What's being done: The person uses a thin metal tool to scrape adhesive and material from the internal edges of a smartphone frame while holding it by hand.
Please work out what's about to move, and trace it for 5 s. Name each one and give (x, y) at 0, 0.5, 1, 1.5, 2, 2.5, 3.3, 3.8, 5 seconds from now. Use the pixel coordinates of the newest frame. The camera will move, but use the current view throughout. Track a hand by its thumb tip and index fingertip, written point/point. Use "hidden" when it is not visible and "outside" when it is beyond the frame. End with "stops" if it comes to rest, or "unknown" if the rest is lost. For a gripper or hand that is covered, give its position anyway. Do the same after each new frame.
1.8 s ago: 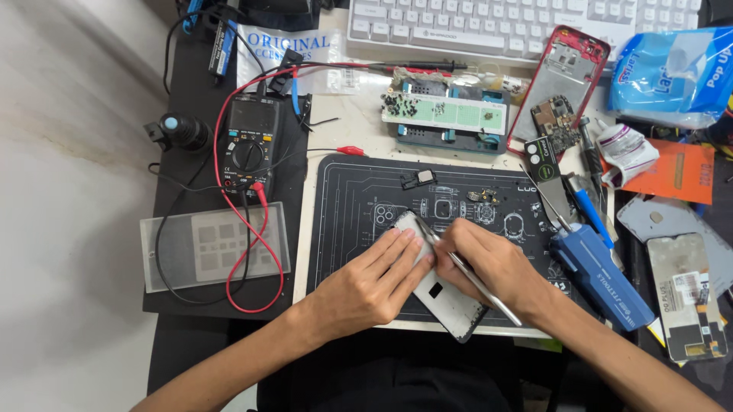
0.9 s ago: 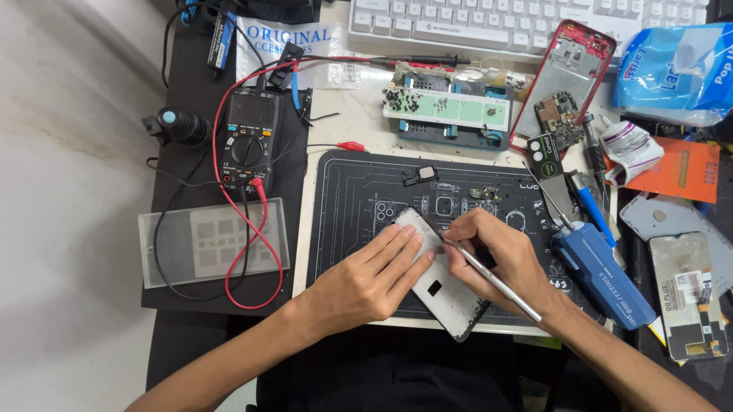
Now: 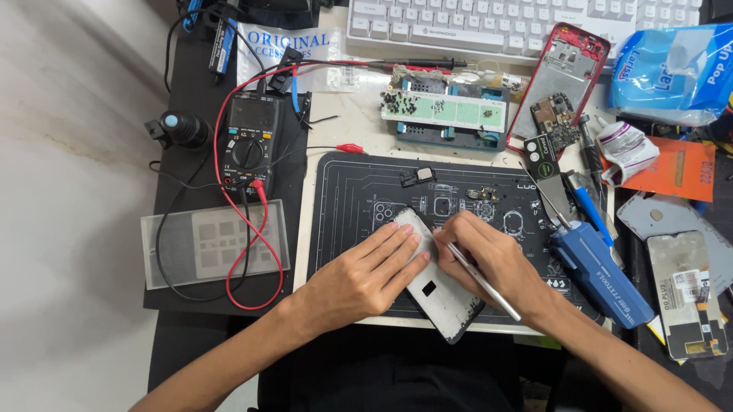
smartphone frame with silver inner plate: (432, 276) (430, 277) (429, 276) (431, 275) (430, 276) (430, 276) (431, 275) (431, 276) (437, 307)
thin metal scraping knife: (474, 272) (474, 273) (473, 270) (476, 271) (466, 273) (466, 272) (463, 268) (466, 267) (479, 245)
left hand: (396, 275)/(420, 251) (396, 276)/(420, 251) (395, 276)/(418, 252) (394, 276)/(419, 252) (396, 274)/(421, 250) (397, 274)/(421, 251) (396, 272)/(420, 249) (395, 275)/(420, 251) (407, 297)/(433, 277)
right hand: (441, 259)/(446, 241) (438, 254)/(448, 242) (435, 256)/(448, 245) (437, 251)/(443, 238) (436, 257)/(443, 243) (433, 257)/(443, 244) (431, 251)/(443, 239) (431, 254)/(441, 239) (443, 240)/(442, 221)

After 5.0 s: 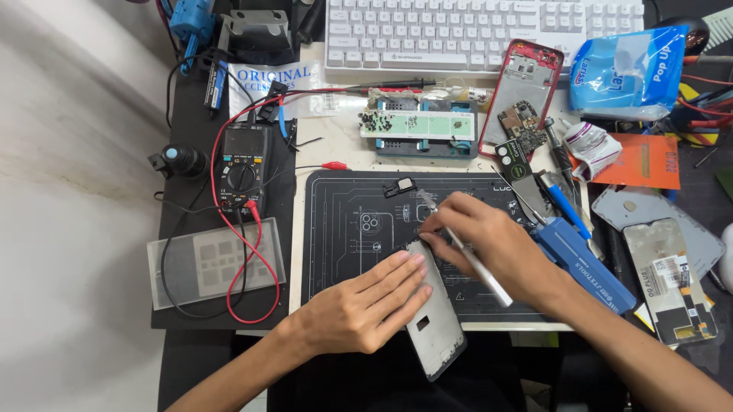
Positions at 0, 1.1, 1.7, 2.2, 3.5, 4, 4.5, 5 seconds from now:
smartphone frame with silver inner plate: (429, 310) (428, 325) (428, 333) (428, 334) (436, 308) (410, 308) (413, 308) (389, 301)
thin metal scraping knife: (465, 250) (473, 257) (505, 244) (503, 242) (477, 290) (483, 277) (480, 282) (476, 282)
left hand: (401, 302)/(423, 281) (402, 307)/(422, 291) (403, 317)/(427, 301) (408, 320)/(428, 304) (405, 305)/(427, 281) (372, 288)/(411, 281) (383, 292)/(411, 283) (364, 274)/(402, 275)
right hand: (432, 247)/(429, 229) (438, 244)/(441, 235) (450, 226)/(456, 238) (466, 217)/(456, 208) (441, 276)/(448, 264) (441, 271)/(448, 259) (443, 272)/(454, 263) (439, 272)/(448, 265)

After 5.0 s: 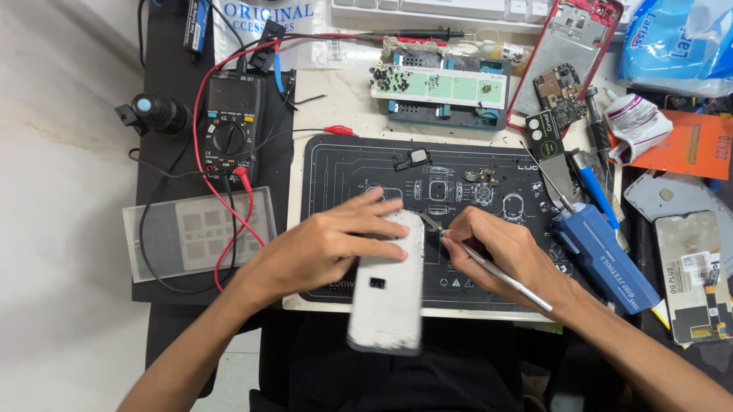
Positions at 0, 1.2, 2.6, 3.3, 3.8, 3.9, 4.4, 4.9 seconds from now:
smartphone frame with silver inner plate: (389, 280) (378, 248) (385, 258) (383, 253) (383, 255) (383, 252) (375, 247) (388, 263)
thin metal scraping knife: (486, 263) (475, 270) (475, 274) (495, 266) (476, 271) (475, 270) (483, 267) (477, 276)
left hand: (363, 249)/(405, 254) (405, 269)/(371, 186) (416, 270)/(374, 191) (409, 267)/(376, 186) (409, 266)/(374, 185) (407, 267)/(372, 190) (397, 268)/(371, 184) (422, 273)/(373, 200)

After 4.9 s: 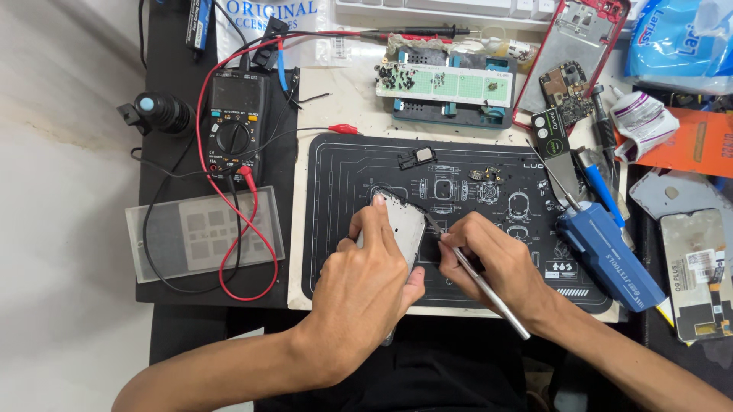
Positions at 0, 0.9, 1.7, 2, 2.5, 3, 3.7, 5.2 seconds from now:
smartphone frame with silver inner plate: (388, 263) (377, 249) (383, 256) (374, 244) (385, 257) (388, 263) (384, 258) (388, 266)
left hand: (422, 273)/(373, 200) (400, 267)/(369, 183) (404, 262)/(373, 183) (395, 266)/(368, 181) (410, 268)/(376, 193) (367, 255)/(377, 201) (405, 266)/(373, 188) (416, 266)/(358, 232)

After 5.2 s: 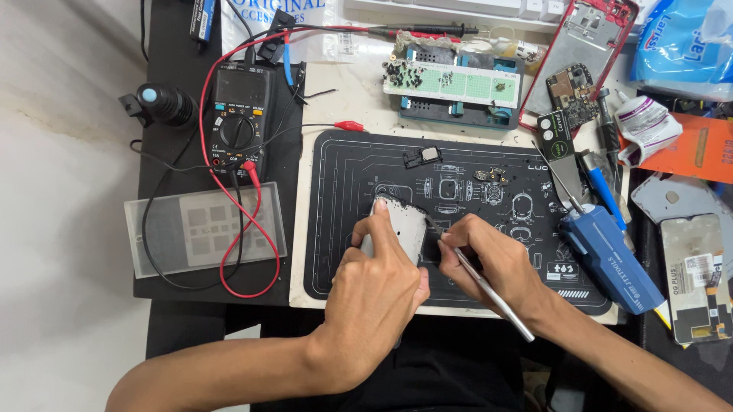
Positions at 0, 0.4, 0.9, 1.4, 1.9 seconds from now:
smartphone frame with silver inner plate: (391, 267) (390, 266) (379, 245) stops
thin metal scraping knife: (480, 279) (472, 274) (478, 268) (470, 262) (478, 269)
left hand: (418, 267)/(361, 232) (420, 269)/(370, 211) (398, 266)/(372, 193) (399, 266)/(367, 201) (387, 267)/(362, 205)
right hand: (442, 254)/(454, 243) (440, 255)/(447, 239) (444, 247)/(446, 232) (437, 245)/(442, 233) (443, 248)/(449, 237)

